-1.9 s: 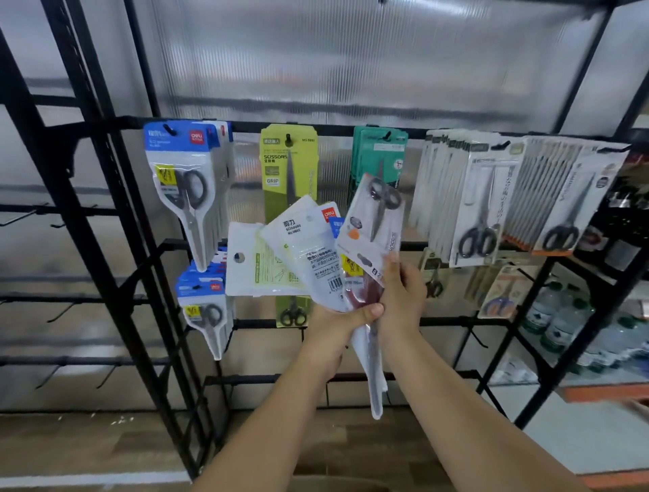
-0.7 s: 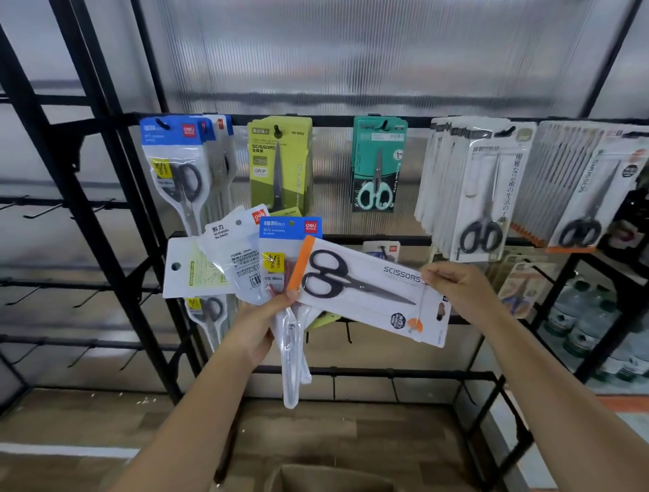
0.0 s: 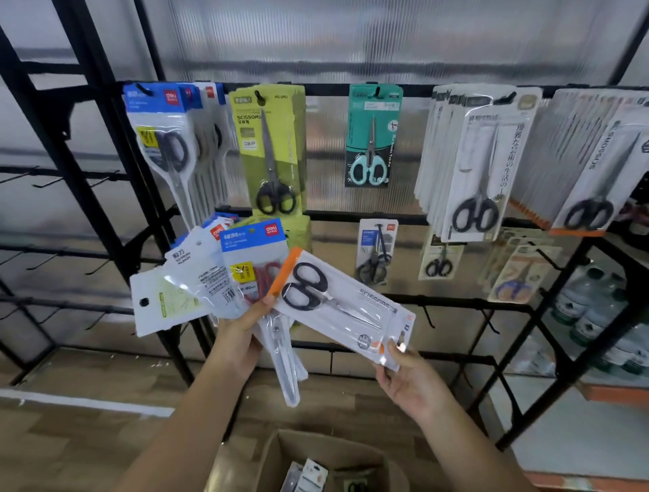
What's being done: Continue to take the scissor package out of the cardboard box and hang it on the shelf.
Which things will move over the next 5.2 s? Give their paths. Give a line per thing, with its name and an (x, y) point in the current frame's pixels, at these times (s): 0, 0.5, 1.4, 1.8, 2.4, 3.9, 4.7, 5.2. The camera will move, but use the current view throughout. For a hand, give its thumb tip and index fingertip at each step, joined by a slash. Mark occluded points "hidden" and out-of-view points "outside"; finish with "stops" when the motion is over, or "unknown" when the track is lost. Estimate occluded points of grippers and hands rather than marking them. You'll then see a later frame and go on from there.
white and orange scissors pack: (343, 306) (412, 299) outside outside outside hidden hidden hidden
blue-topped pack of red scissors: (260, 284) (278, 315) (551, 239) (613, 226) outside (109, 312) (113, 281) (77, 267)
blue and white pack of black scissors: (206, 276) (214, 301) (358, 232) (369, 232) (392, 235) (102, 323) (57, 343) (82, 325)
green scissors pack: (164, 301) (166, 325) (324, 253) (335, 256) (358, 263) (34, 365) outside (6, 343)
green scissors pack: hidden hidden hidden hidden hidden (159, 330) (118, 351) (132, 345)
green scissors pack: hidden hidden hidden hidden hidden (109, 272) (75, 289) (107, 277)
left hand: (277, 300)/(271, 275) (278, 336)/(273, 308) (420, 272)/(421, 251) (432, 265)/(421, 241) (473, 277)/(448, 244) (125, 320)/(141, 313) (74, 342)/(76, 332) (94, 331)/(108, 319)
right hand: (379, 343)/(379, 336) (458, 278)/(443, 276) outside outside (574, 196)/(579, 188) (215, 283)/(211, 275) (199, 251)/(203, 256) (180, 270)/(188, 267)

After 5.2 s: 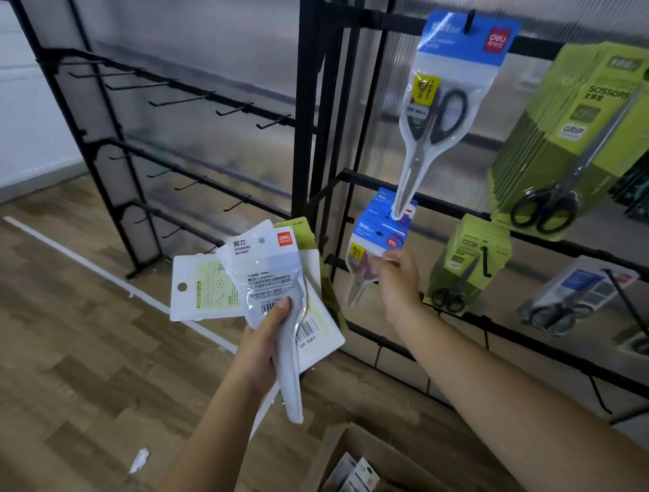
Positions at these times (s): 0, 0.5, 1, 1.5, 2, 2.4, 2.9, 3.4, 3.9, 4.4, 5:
blue-topped pack of red scissors: (367, 256) hidden hidden hidden hidden hidden (414, 260) stops
blue and white pack of black scissors: (272, 289) (351, 297) (400, 303) (397, 252) (377, 273) (383, 294) (425, 192) (427, 107) (428, 111) (443, 113) (443, 113)
green scissors pack: (208, 287) (262, 268) (283, 260) (295, 248) (283, 265) (264, 278) (232, 191) (213, 174) (189, 162) (247, 198) (300, 226)
green scissors pack: (316, 330) (375, 351) (361, 297) (385, 318) (376, 337) (350, 331) (342, 244) (331, 228) (313, 216) (360, 255) (396, 272)
green scissors pack: (304, 243) (350, 213) (367, 214) (368, 206) (361, 226) (339, 238) (326, 139) (308, 118) (288, 100) (348, 142) (360, 326)
left hand: (288, 303)/(291, 288) (351, 302)/(354, 284) (356, 287)/(363, 276) (365, 279)/(372, 267) (353, 303)/(362, 290) (330, 307)/(339, 302) (318, 225)/(326, 220) (303, 206)/(313, 198) (284, 195)/(294, 188) (323, 217)/(344, 212) (362, 261)/(377, 261)
right hand: (370, 256)/(378, 255) (360, 282)/(364, 268) (419, 277)/(415, 272) (400, 272)/(405, 252) (378, 281)/(396, 244) (376, 275)/(401, 242) (461, 144)/(464, 103) (474, 31)/outside (478, 65)/(482, 12) (354, 261)/(368, 234) (402, 249)/(400, 244)

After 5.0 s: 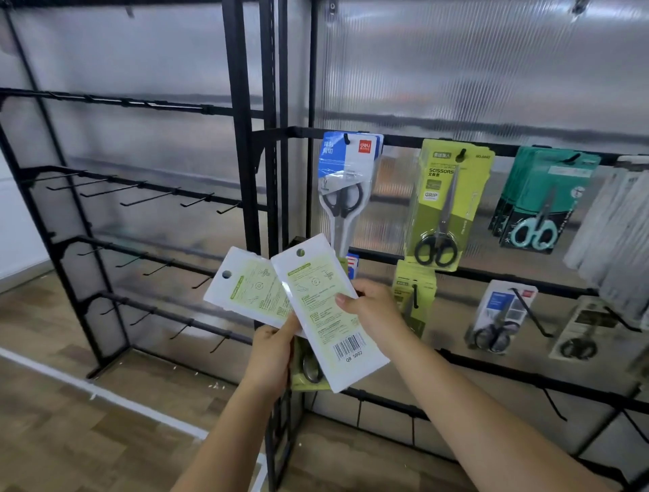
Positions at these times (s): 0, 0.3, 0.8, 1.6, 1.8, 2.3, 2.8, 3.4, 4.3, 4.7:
green scissors pack: (249, 287) (250, 285) (294, 263) (259, 311) (296, 325) (338, 359) (354, 357) (340, 354) (345, 355) (348, 351)
green scissors pack: (330, 312) (329, 318) (350, 297) (328, 318) (337, 297) (372, 346) (420, 351) (419, 345) (418, 360) (411, 319)
green scissors pack: (307, 363) (303, 369) (293, 319) (280, 348) (304, 373) (341, 407) (345, 399) (333, 401) hidden hidden
left hand: (302, 308)/(314, 307) (290, 304)/(315, 305) (293, 331)/(288, 304) (254, 316)/(256, 319) (291, 328)/(293, 326) (340, 356)/(349, 348) (346, 352)/(353, 343) (332, 348)/(337, 346) (339, 356)/(345, 344) (337, 350)/(343, 336)
right hand: (332, 294)/(328, 290) (335, 304)/(330, 299) (361, 296)/(358, 286) (365, 332)/(356, 323) (362, 315)/(354, 299) (361, 365)/(371, 306) (412, 347)/(441, 317) (404, 336)/(436, 316) (435, 368)/(438, 339) (391, 339)/(397, 327)

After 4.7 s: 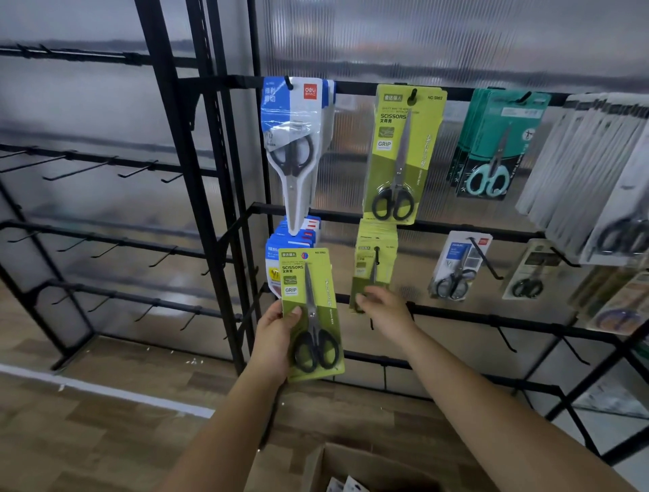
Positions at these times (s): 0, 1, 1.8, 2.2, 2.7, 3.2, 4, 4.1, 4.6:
green scissors pack: (310, 313) (367, 270) hidden hidden hidden hidden (370, 258) stops
green scissors pack: hidden hidden outside outside outside outside outside (471, 483) (576, 429)
blue and white pack of black scissors: hidden hidden outside outside outside outside (425, 465) (448, 463) (532, 421)
beige pack of light blue scissors: hidden hidden outside outside outside outside (340, 459) (341, 454) (330, 432)
green scissors pack: hidden hidden outside outside outside outside (393, 429) (407, 419) (415, 366)
white and orange scissors pack: hidden hidden outside outside outside outside (343, 401) (342, 389) (297, 349)
left hand: (299, 313)/(305, 299) (332, 311)/(334, 290) outside outside outside outside outside/(339, 478) outside/(343, 485) (369, 484)/(356, 455)
right hand: (353, 297)/(360, 285) (379, 305)/(372, 296) outside outside outside outside outside outside/(466, 477) (521, 441)/(525, 412)

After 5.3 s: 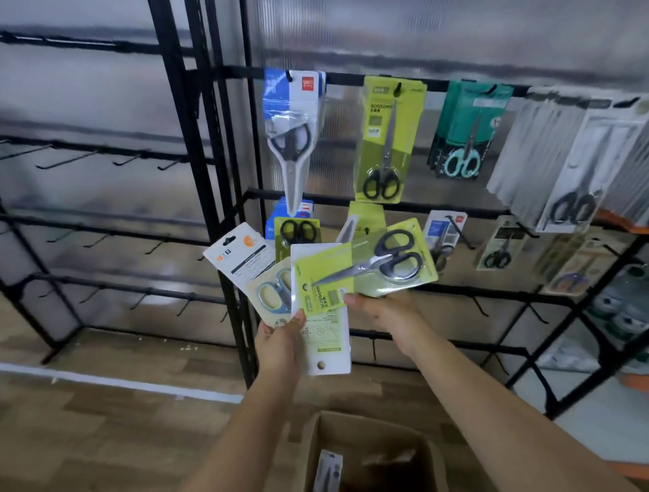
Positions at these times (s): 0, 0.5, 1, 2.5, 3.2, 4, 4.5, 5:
green scissors pack: (365, 268) (357, 268) (353, 356) hidden hidden hidden hidden hidden
green scissors pack: (322, 325) (312, 293) (341, 265) (332, 306) (327, 294) (333, 281) (371, 274) (371, 246)
blue and white pack of black scissors: (347, 230) (333, 219) (357, 220) (339, 245) (333, 236) (313, 236) (311, 272) (321, 272)
beige pack of light blue scissors: (272, 297) (270, 285) (296, 285) (283, 329) (302, 340) (293, 325) (295, 329) (295, 334)
green scissors pack: (297, 236) (289, 224) (311, 228) (296, 248) (289, 247) (276, 253) (273, 260) (286, 258)
white and orange scissors pack: (240, 258) (238, 250) (261, 254) (239, 279) (248, 261) (235, 265) (232, 275) (241, 269)
left hand: (305, 317)/(294, 305) (299, 301)/(289, 288) (327, 298)/(315, 291) (304, 332)/(308, 319) (316, 333)/(314, 317) (301, 319)/(302, 309) (305, 322)/(300, 312) (305, 333)/(306, 319)
right hand: (343, 295)/(350, 281) (364, 262)/(369, 254) (364, 265)/(364, 257) (338, 314)/(341, 307) (331, 292)/(330, 287) (354, 291)/(333, 279) (380, 286)/(371, 270) (350, 270)/(353, 266)

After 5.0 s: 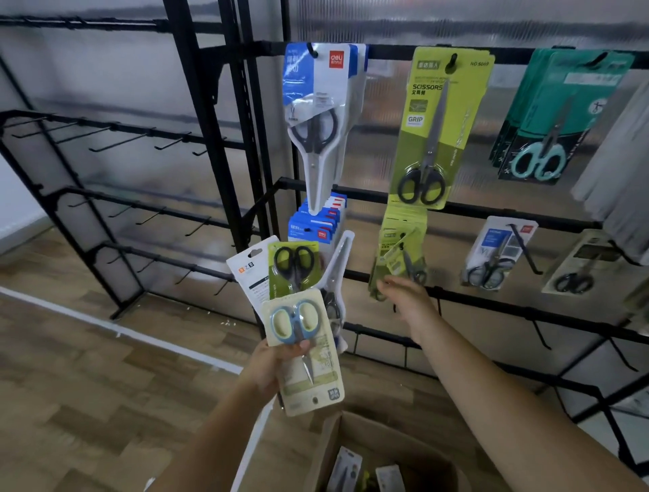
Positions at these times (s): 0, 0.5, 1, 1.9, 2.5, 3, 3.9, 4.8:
blue and white pack of black scissors: (333, 289) (350, 297) (357, 270) (311, 323) (315, 335) (302, 271) (312, 254) (312, 254)
beige pack of light blue scissors: (302, 351) (286, 342) (292, 328) (293, 349) (270, 338) (233, 330) (280, 325) (349, 295)
green scissors pack: (294, 269) (263, 260) (255, 256) (263, 256) (253, 257) (199, 259) (252, 246) (281, 281)
white and orange scissors pack: (253, 272) (219, 273) (211, 273) (218, 265) (204, 273) (149, 277) (207, 261) (242, 279)
left hand: (312, 353)/(316, 336) (298, 334)/(296, 321) (296, 318)/(293, 307) (297, 324)/(286, 315) (278, 325)/(279, 314) (233, 316)/(231, 308) (241, 299)/(277, 301) (309, 316)/(307, 307)
right hand: (374, 283)/(381, 277) (362, 287)/(366, 279) (384, 282)/(386, 277) (378, 337)/(403, 336) (314, 296)/(320, 297) (308, 240)/(311, 222) (291, 314)/(297, 296) (371, 295)/(381, 279)

